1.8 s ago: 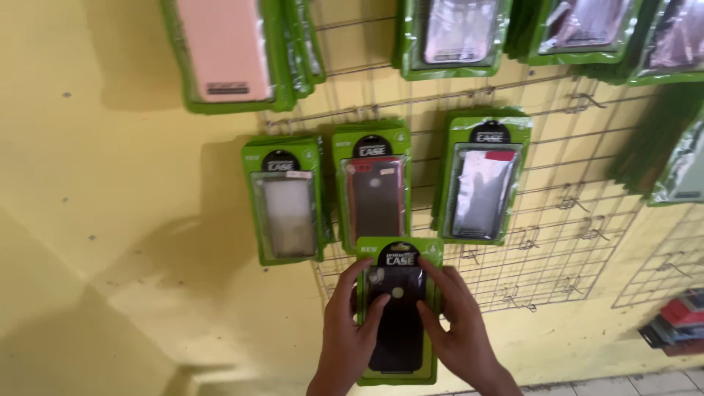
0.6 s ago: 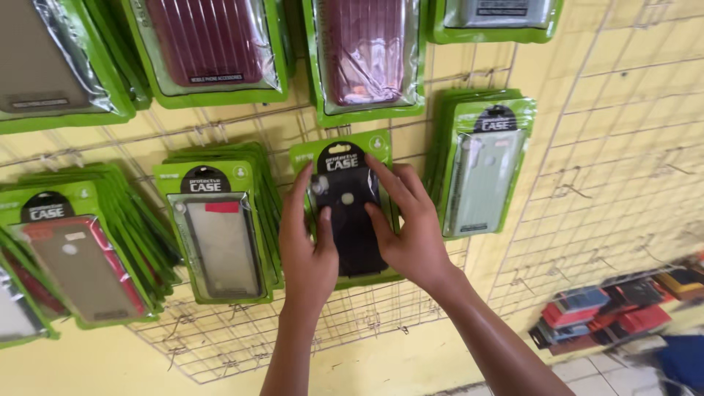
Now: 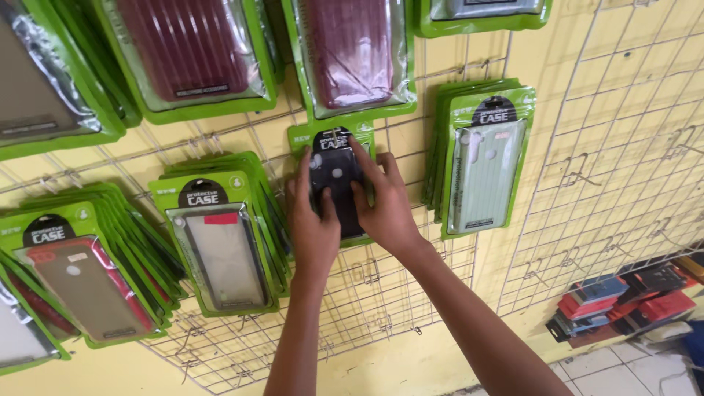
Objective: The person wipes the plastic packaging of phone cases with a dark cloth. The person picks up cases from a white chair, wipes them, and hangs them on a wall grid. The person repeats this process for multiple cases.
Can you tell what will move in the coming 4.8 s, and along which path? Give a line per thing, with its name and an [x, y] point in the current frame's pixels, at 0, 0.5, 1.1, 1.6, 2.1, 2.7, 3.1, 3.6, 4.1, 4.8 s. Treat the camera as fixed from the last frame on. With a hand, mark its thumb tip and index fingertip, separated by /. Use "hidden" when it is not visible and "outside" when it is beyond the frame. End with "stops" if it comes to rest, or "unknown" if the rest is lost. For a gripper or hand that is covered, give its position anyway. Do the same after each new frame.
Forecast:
left hand: [327, 194]/[309, 150] [316, 356]/[301, 332] outside outside outside outside outside outside outside outside
right hand: [359, 188]/[354, 140] [334, 341]/[331, 320] outside outside outside outside outside outside outside outside

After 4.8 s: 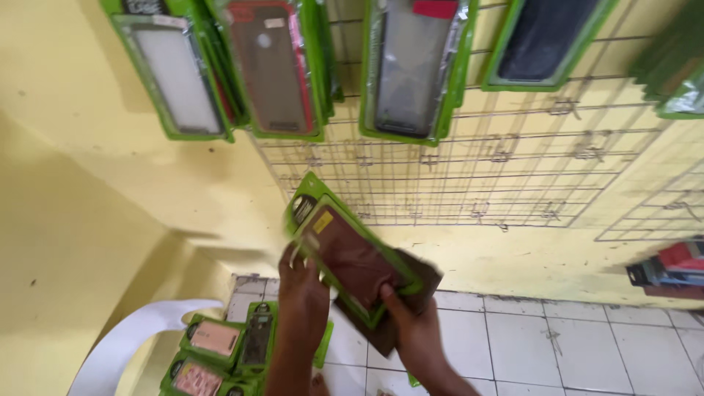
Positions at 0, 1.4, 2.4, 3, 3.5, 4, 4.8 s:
maroon phone case in green packaging: [350, 255] [181, 309] outside [209, 370] [330, 303] [450, 262] [598, 38]
dark wiping cloth: [401, 297] outside [219, 357] [192, 316] hidden hidden hidden
left hand: [308, 260]/[307, 238] [132, 318]/[166, 288] outside [176, 361]/[198, 355] [314, 277]/[321, 263] [441, 253]/[433, 203] [608, 31]/outside
right hand: [379, 290]/[376, 273] outside/[260, 387] [227, 346]/[241, 351] [250, 319]/[251, 319] [346, 292]/[351, 275] [478, 259]/[509, 219] [691, 24]/outside

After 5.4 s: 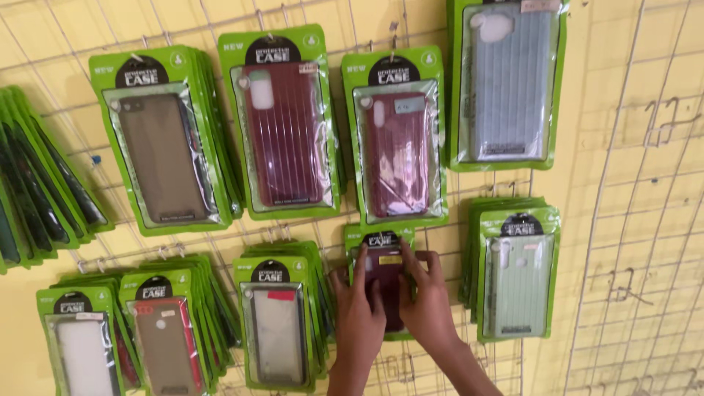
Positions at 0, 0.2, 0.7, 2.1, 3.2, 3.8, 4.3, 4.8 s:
left hand: [375, 284]/[361, 243] [384, 292]/[366, 250] outside outside outside outside outside outside
right hand: [405, 279]/[402, 240] [406, 284]/[405, 243] outside/[390, 394] outside outside outside outside outside

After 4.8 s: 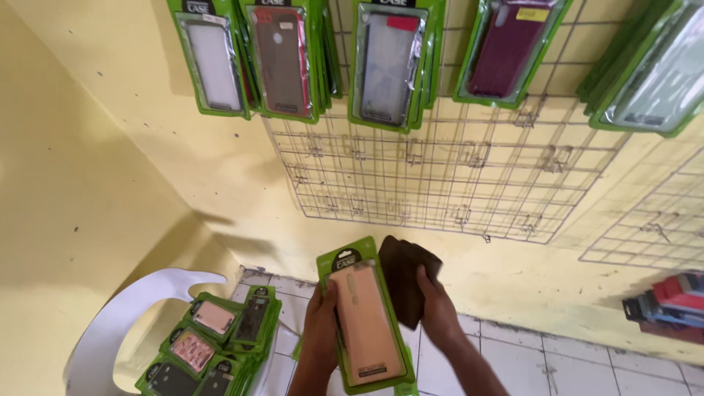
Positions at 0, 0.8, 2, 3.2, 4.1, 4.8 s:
pink phone case in green packaging: [364, 319] [367, 295] [232, 333] [182, 345] [481, 198] [532, 27]
dark wiping cloth: [407, 277] [374, 262] [288, 301] [165, 316] stops
left hand: [336, 285]/[345, 275] [349, 286]/[371, 273] [218, 334]/[191, 323] [171, 336]/[170, 332] [472, 190]/[474, 150] [521, 17]/outside
right hand: [413, 275]/[403, 268] [373, 296]/[362, 256] [294, 308]/[293, 296] [216, 304]/[219, 301] [504, 200]/[518, 166] [562, 5]/outside

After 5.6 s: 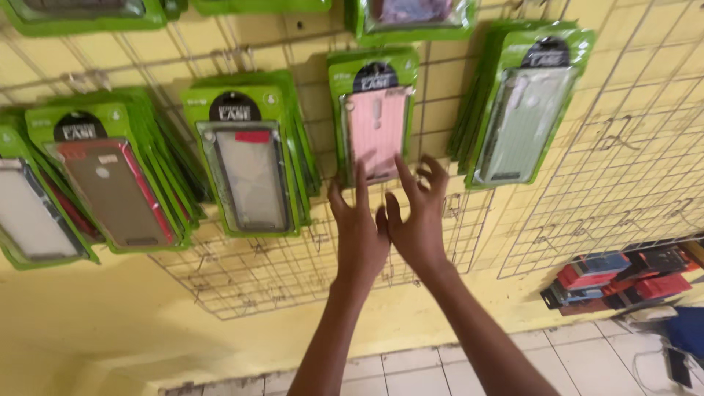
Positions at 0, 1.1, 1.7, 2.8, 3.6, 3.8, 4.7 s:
left hand: [380, 211]/[360, 162] outside outside outside outside outside outside
right hand: [391, 198]/[398, 160] outside outside outside outside outside outside

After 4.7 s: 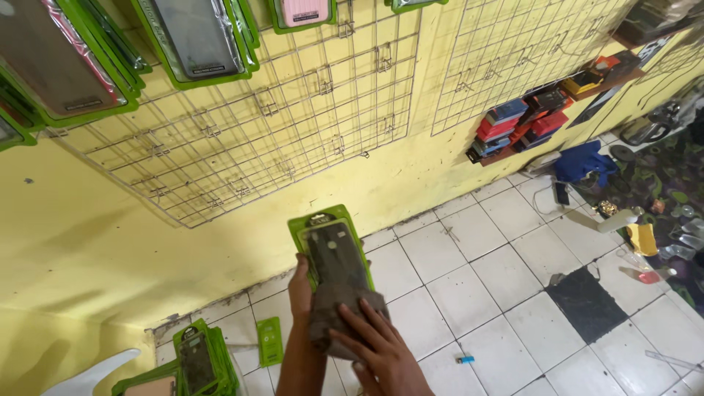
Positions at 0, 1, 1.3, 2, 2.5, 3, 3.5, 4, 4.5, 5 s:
black phone case in green packaging: [334, 270] [291, 321] [218, 383] outside outside outside [218, 248] [333, 116] outside outside
dark wiping cloth: [347, 319] [260, 262] [142, 340] outside outside outside hidden hidden hidden hidden
left hand: [304, 257]/[338, 243] [271, 311]/[289, 290] [154, 363]/[190, 323] outside outside outside [232, 279]/[190, 230] [322, 131]/[301, 73] outside outside
right hand: [363, 352]/[343, 321] [296, 293]/[287, 256] [169, 373]/[138, 348] outside outside [143, 345]/[142, 345] [240, 244]/[245, 244] [355, 110]/[368, 71] outside outside

